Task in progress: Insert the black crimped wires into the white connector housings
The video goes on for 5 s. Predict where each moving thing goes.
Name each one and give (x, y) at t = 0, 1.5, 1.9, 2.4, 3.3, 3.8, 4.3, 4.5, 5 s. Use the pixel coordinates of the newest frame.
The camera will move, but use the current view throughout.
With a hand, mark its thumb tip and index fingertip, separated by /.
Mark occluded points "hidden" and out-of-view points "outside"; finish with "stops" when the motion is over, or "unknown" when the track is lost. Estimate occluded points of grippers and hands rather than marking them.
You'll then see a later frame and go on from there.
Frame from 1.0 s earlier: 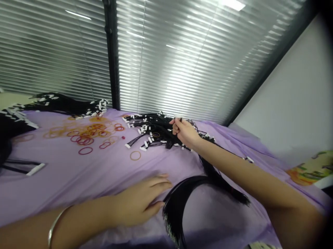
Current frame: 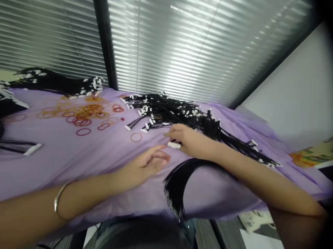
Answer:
black wire harness with white connectors: hidden (174, 147) (174, 146) (171, 147) (167, 152) (165, 153) stops
few black crimped wires: hidden (175, 173) (178, 166) (181, 158) (181, 155) (178, 157) stops
left hand: (166, 161)/(168, 149) (159, 153)/(165, 154) (162, 155)/(162, 162) (161, 158)/(161, 151) (162, 161)/(163, 156) (162, 162)/(163, 156) (162, 163)/(165, 158) stops

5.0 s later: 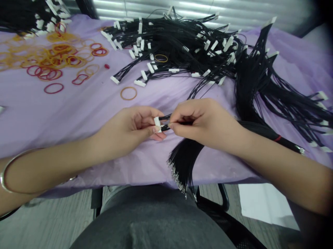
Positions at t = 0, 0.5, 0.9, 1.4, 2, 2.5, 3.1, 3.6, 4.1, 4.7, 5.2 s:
black wire harness with white connectors: (166, 118) (166, 120) (165, 120) (163, 122) (184, 108) (185, 110) (185, 108) (171, 126) (170, 126) (169, 129) (168, 130)
few black crimped wires: hidden hidden hidden hidden hidden (181, 143) (188, 132) (194, 119) (192, 121) (190, 122) (190, 118)
left hand: (164, 131)/(170, 124) (164, 132)/(172, 127) (164, 133)/(173, 129) (163, 134)/(175, 130) (165, 130)/(168, 119) (165, 130)/(168, 120) (165, 130)/(168, 121) (168, 131)/(171, 126) (167, 131)/(172, 126) (166, 134)/(175, 131) (165, 135)/(176, 132)
right hand: (173, 126)/(178, 132) (172, 129)/(175, 135) (171, 128)/(174, 134) (168, 129)/(170, 135) (180, 145)/(172, 139) (177, 147)/(176, 150) (174, 138)/(174, 140) (180, 123)/(183, 127) (179, 123)/(181, 129) (176, 123)/(179, 131) (178, 122)/(181, 130)

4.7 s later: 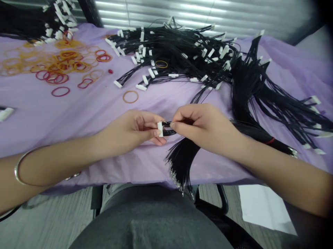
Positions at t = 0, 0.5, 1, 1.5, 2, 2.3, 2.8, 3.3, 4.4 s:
black wire harness with white connectors: (168, 130) (167, 131) (166, 131) (166, 125) (164, 122) (164, 123) (165, 124) (164, 122) (166, 117)
few black crimped wires: (187, 124) (187, 120) (183, 123) (180, 119) (182, 123) (181, 125) (181, 127) (167, 122) (184, 121)
left hand: (165, 135)/(173, 132) (164, 135)/(174, 133) (165, 136)/(173, 135) (165, 132)/(166, 130) (163, 129)/(164, 117) (164, 129)/(165, 119) (165, 130)/(165, 118) (164, 129)/(164, 118) (162, 125)/(161, 114)
right hand: (175, 125)/(177, 133) (177, 123)/(179, 132) (171, 127)/(171, 133) (167, 118)/(167, 124) (171, 127)/(170, 129) (169, 123)/(168, 130) (171, 122)/(172, 129) (169, 123)/(171, 130) (176, 131)/(176, 131)

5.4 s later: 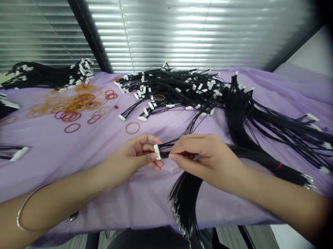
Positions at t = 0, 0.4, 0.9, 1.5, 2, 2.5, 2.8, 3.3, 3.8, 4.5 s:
black wire harness with white connectors: (166, 148) (168, 151) (166, 152) (166, 154) (167, 154) (166, 157) (169, 147) (177, 138) (176, 139) (170, 149)
few black crimped wires: (189, 155) (188, 152) (187, 153) (187, 153) (186, 153) (182, 154) hidden hidden hidden hidden
few black crimped wires: hidden hidden hidden hidden hidden hidden hidden hidden (193, 172) (189, 158)
left hand: (164, 156)/(161, 146) (165, 157)/(163, 148) (165, 159)/(163, 150) (166, 160)/(164, 152) (165, 161)/(165, 152) (166, 163)/(165, 155) (163, 153)/(167, 142) (166, 155)/(164, 148) (164, 163)/(164, 150) (166, 149)/(166, 151)
right hand: (174, 157)/(175, 164) (178, 154)/(182, 161) (177, 155)/(182, 161) (177, 155)/(181, 161) (177, 158)/(181, 163) (170, 157)/(174, 163) (176, 156)/(174, 151) (184, 161)/(181, 165) (189, 182)/(190, 184) (175, 160)/(171, 163)

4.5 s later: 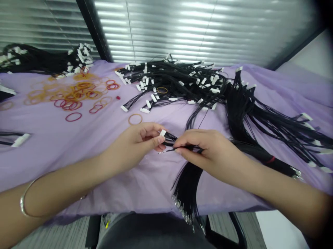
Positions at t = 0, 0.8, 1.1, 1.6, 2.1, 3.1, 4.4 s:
black wire harness with white connectors: (174, 140) (169, 145) (169, 146) (170, 146) (168, 147) (168, 147) (165, 147)
few black crimped wires: (191, 148) (191, 147) (189, 148) (188, 148) (187, 148) (186, 150) (182, 148)
left hand: (170, 139)/(170, 141) (168, 148)/(166, 145) (168, 148)/(167, 146) (170, 149)/(166, 146) (168, 150)/(166, 147) (167, 151)/(164, 147) (165, 149)/(164, 145)
right hand: (178, 150)/(174, 153) (181, 153)/(183, 156) (180, 152)/(183, 156) (179, 152)/(181, 156) (177, 153)/(180, 157) (178, 152)/(179, 159) (172, 149)/(174, 155)

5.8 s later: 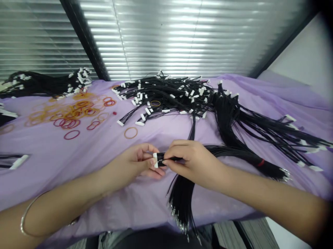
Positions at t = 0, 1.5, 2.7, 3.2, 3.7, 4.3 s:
black wire harness with white connectors: (161, 159) (159, 158) (161, 157) (169, 155) (160, 158) (163, 158)
few black crimped wires: (176, 159) (167, 159) (177, 153) hidden hidden hidden
right hand: (165, 161)/(164, 165) (162, 163)/(162, 165) (169, 154)/(168, 160) (176, 142)/(174, 147) (165, 160)/(167, 161) (172, 186)/(177, 188)

